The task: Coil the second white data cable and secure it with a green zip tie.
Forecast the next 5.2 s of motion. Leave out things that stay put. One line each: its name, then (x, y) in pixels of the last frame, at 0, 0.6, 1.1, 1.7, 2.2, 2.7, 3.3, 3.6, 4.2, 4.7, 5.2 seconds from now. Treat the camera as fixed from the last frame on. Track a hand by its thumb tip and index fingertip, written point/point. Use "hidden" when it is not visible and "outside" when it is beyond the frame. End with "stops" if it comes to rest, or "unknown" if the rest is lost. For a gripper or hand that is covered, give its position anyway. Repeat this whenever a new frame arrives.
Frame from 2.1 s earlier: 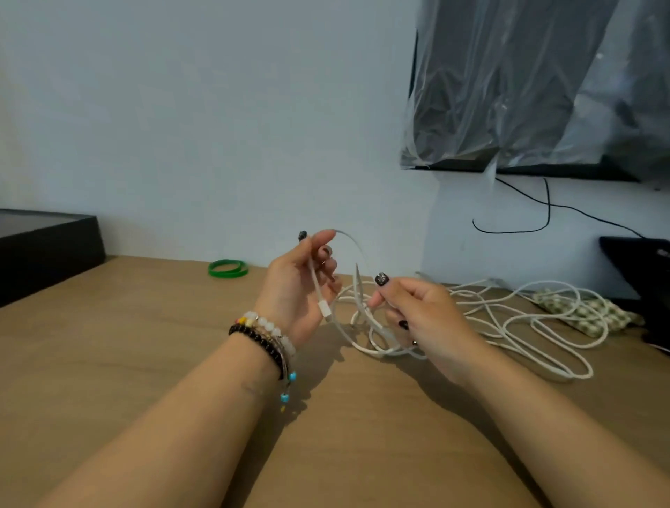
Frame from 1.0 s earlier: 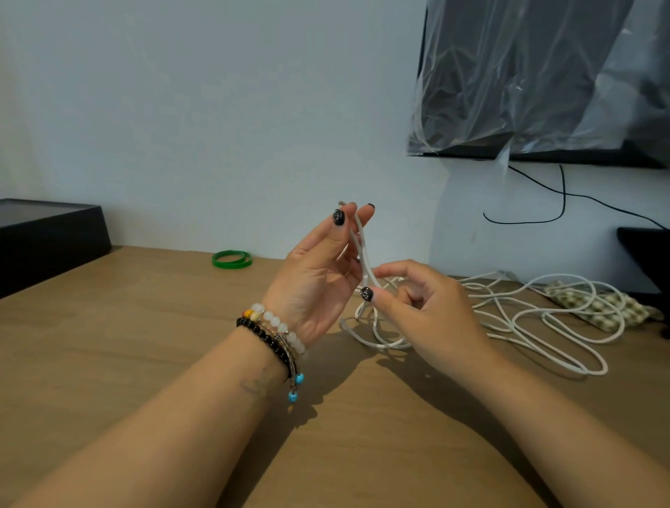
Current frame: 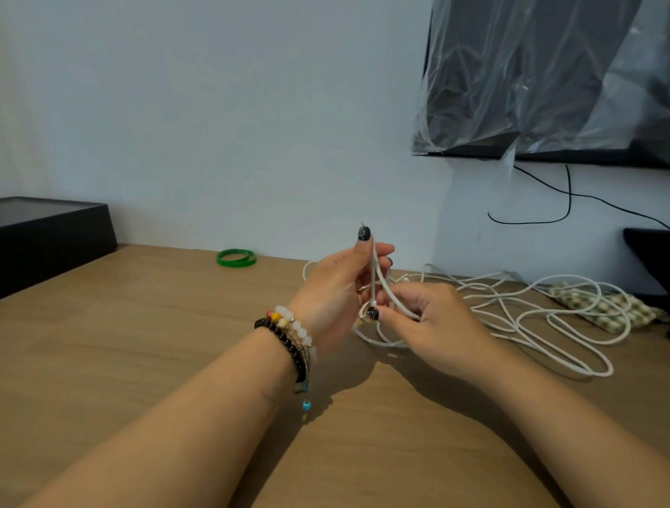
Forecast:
white data cable: (387, 291) (355, 290) (370, 301) (401, 296) (413, 297) (415, 311) (410, 301) (437, 303) (409, 314) (411, 301) (387, 266)
left hand: (369, 236)/(393, 254) (308, 222)/(325, 235) (324, 240)/(329, 242) (363, 264)/(375, 288) (365, 270)/(381, 287) (395, 286)/(398, 308) (381, 267)/(382, 288) (321, 223)/(324, 236) (383, 278)/(389, 289) (333, 251)/(337, 249) (379, 238)/(367, 262)
right hand: (374, 306)/(364, 310) (375, 293)/(358, 318) (385, 301)/(377, 311) (381, 291)/(377, 299) (419, 270)/(413, 269) (410, 274)/(405, 284) (417, 271)/(414, 286) (454, 252)/(454, 266) (406, 280)/(393, 249) (410, 270)/(405, 285) (388, 286)/(398, 324)

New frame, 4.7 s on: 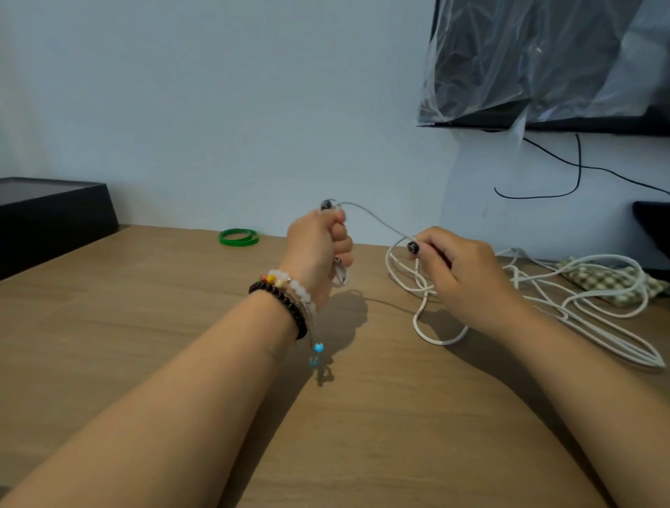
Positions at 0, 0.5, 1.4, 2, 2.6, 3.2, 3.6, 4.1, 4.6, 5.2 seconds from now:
white data cable: (417, 274) (394, 238) (363, 270) (350, 270) (375, 282) (384, 266) (412, 275) (420, 283) (416, 280) (408, 227)
left hand: (338, 225)/(342, 221) (385, 210)/(372, 234) (337, 221)/(347, 236) (278, 180)/(277, 203) (369, 218)/(354, 245) (376, 223)/(378, 268) (387, 234)/(404, 289) (405, 270)/(424, 296) (367, 244)/(375, 245) (373, 198)/(362, 234)
right hand: (416, 243)/(411, 259) (394, 259)/(405, 296) (377, 278)/(374, 308) (381, 283)/(373, 310) (391, 272)/(380, 286) (398, 257)/(388, 269) (413, 244)/(411, 259) (416, 249)/(407, 266) (419, 236)/(408, 256) (413, 243)/(401, 259)

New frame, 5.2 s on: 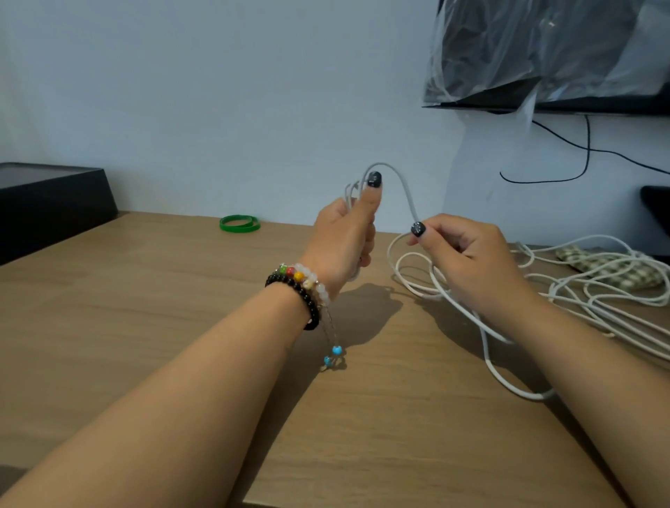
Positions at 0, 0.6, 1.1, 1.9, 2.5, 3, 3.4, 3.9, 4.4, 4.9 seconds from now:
white data cable: (412, 209) (377, 218) (370, 241) (402, 262) (387, 258) (391, 262) (389, 261) (389, 262) (393, 246) (394, 245)
left hand: (377, 180)/(365, 217) (395, 211)/(387, 241) (344, 196)/(356, 216) (356, 194)/(357, 214) (384, 218)/(400, 256) (399, 215)/(401, 272) (389, 215)/(401, 268) (390, 229)/(406, 267) (390, 230)/(395, 257) (391, 237)/(395, 255)
right hand: (417, 227)/(405, 243) (389, 257)/(388, 279) (387, 254)/(381, 280) (419, 253)/(419, 266) (403, 242)/(395, 250) (399, 243)/(396, 250) (401, 241)/(397, 213) (401, 245)/(400, 222) (406, 230)/(403, 221) (411, 233)/(405, 222)

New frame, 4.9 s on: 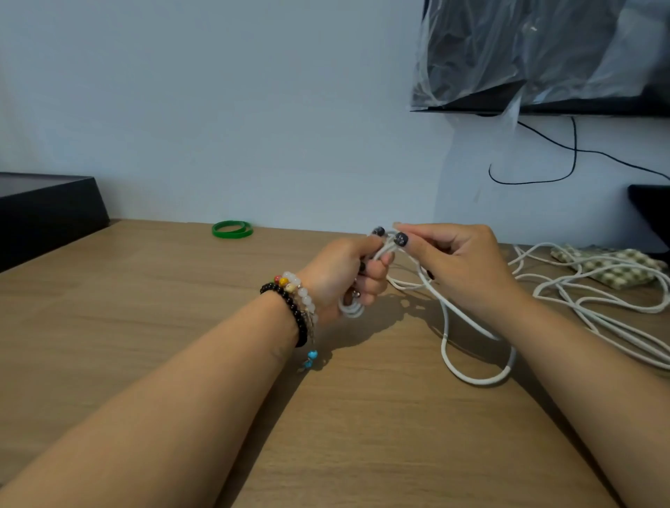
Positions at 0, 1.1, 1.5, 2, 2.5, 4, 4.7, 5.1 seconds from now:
white data cable: (384, 249) (359, 223) (346, 226) (354, 255) (344, 252) (310, 233) (374, 250) (316, 233)
left hand: (381, 241)/(384, 260) (390, 245)/(374, 245) (380, 219)/(362, 243) (344, 198)/(363, 236) (302, 183)/(319, 210) (278, 187)/(287, 193) (382, 255)/(375, 280) (308, 193)/(313, 196)
right hand: (401, 237)/(395, 226) (383, 268)/(386, 292) (369, 280)/(354, 286) (375, 270)/(356, 282) (381, 267)/(376, 259) (465, 254)/(455, 255) (404, 251)/(390, 240) (443, 258)/(434, 255)

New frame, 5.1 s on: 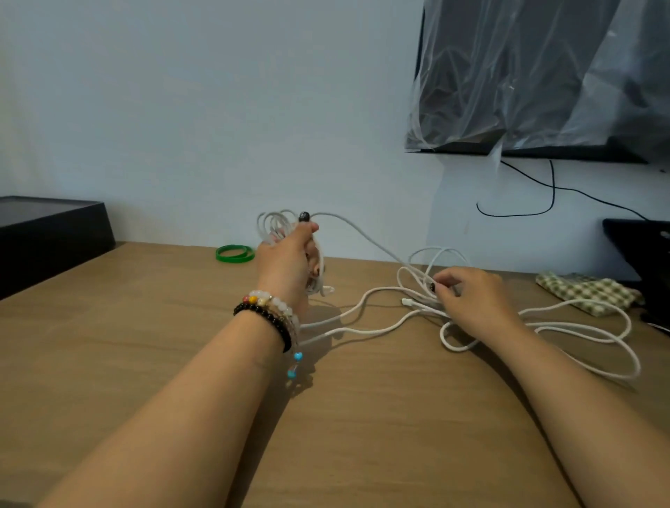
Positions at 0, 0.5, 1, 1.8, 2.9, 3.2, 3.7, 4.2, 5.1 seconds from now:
white data cable: (318, 262) (343, 278) (322, 258) (320, 282) (360, 293) (352, 266) (356, 266) (345, 252) (327, 252)
left hand: (312, 226)/(317, 230) (337, 232)/(351, 240) (324, 227)/(336, 234) (310, 237)/(310, 241) (375, 277)/(381, 290) (356, 238)/(363, 269) (376, 265)/(379, 287) (366, 246)/(365, 272) (355, 247)/(360, 260)
right hand: (436, 285)/(427, 282) (436, 278)/(422, 271) (400, 296)/(382, 248) (391, 285)/(401, 308) (385, 281)/(376, 277) (406, 266)/(407, 268) (408, 261)/(407, 263) (402, 271)/(391, 266) (393, 276)/(392, 292)

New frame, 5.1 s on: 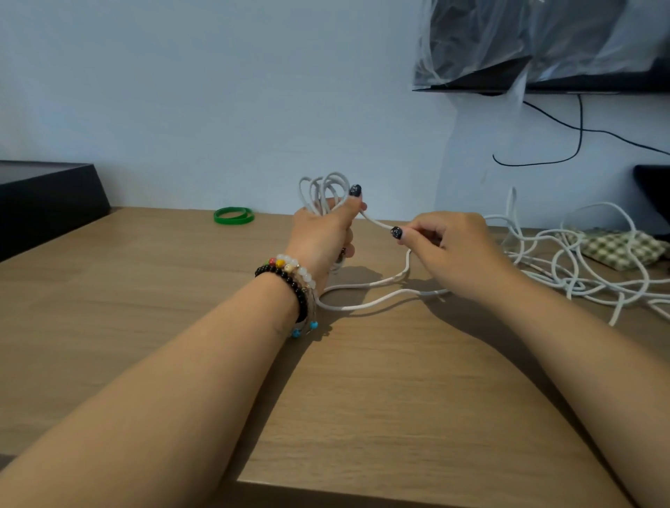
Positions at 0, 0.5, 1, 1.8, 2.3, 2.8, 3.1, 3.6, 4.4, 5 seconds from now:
white data cable: (327, 204) (336, 225) (293, 211) (356, 240) (359, 221) (364, 225) (370, 227) (296, 193) (328, 202) (325, 201)
left hand: (357, 198)/(363, 211) (329, 178)/(344, 199) (261, 142)/(281, 168) (383, 199)/(389, 232) (380, 217)/(372, 251) (397, 212)/(370, 261) (399, 227)/(378, 259) (285, 166)/(297, 191) (358, 190)/(359, 209) (353, 175)/(351, 213)
right hand: (399, 228)/(398, 246) (376, 251)/(370, 270) (370, 255)/(354, 275) (379, 256)/(375, 269) (375, 276)/(368, 281) (398, 228)/(403, 227) (401, 221)/(408, 223) (446, 199)/(442, 209) (412, 212)/(405, 213) (380, 262)/(362, 260)

